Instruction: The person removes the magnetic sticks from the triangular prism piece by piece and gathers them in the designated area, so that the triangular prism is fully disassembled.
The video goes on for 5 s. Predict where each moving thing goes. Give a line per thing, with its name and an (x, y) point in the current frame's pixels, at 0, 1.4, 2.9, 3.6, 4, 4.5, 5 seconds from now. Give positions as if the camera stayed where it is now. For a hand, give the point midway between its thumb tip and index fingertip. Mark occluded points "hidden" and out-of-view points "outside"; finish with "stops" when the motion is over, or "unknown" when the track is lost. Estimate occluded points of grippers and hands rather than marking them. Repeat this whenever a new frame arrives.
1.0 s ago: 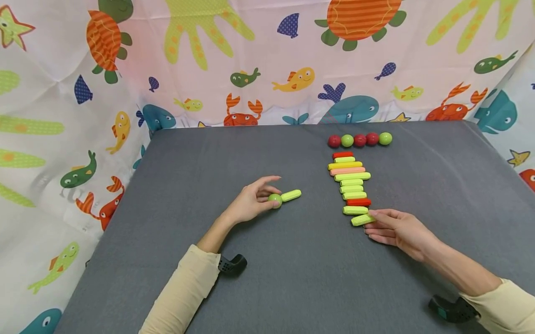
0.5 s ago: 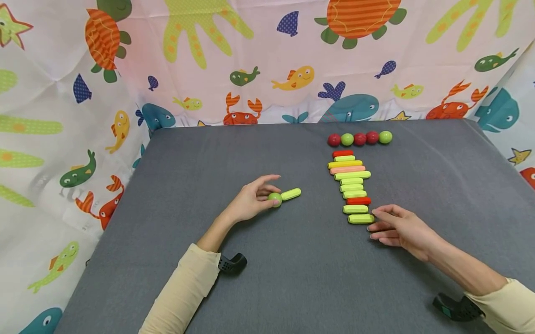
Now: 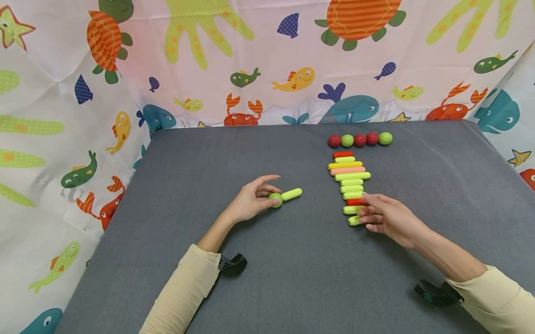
green magnetic ball: (275, 199) (278, 198) (277, 196) (286, 181) (296, 166) (308, 155) (318, 143)
short lime-yellow magnetic stick: (292, 194) (294, 192) (310, 187) (342, 191) (367, 199) (376, 228) (366, 227)
left hand: (281, 189) (282, 188) (280, 187) (290, 174) (301, 160) (313, 147) (323, 136)
right hand: (360, 198) (295, 187) (311, 182) (345, 184) (372, 194) (380, 221) (372, 221)

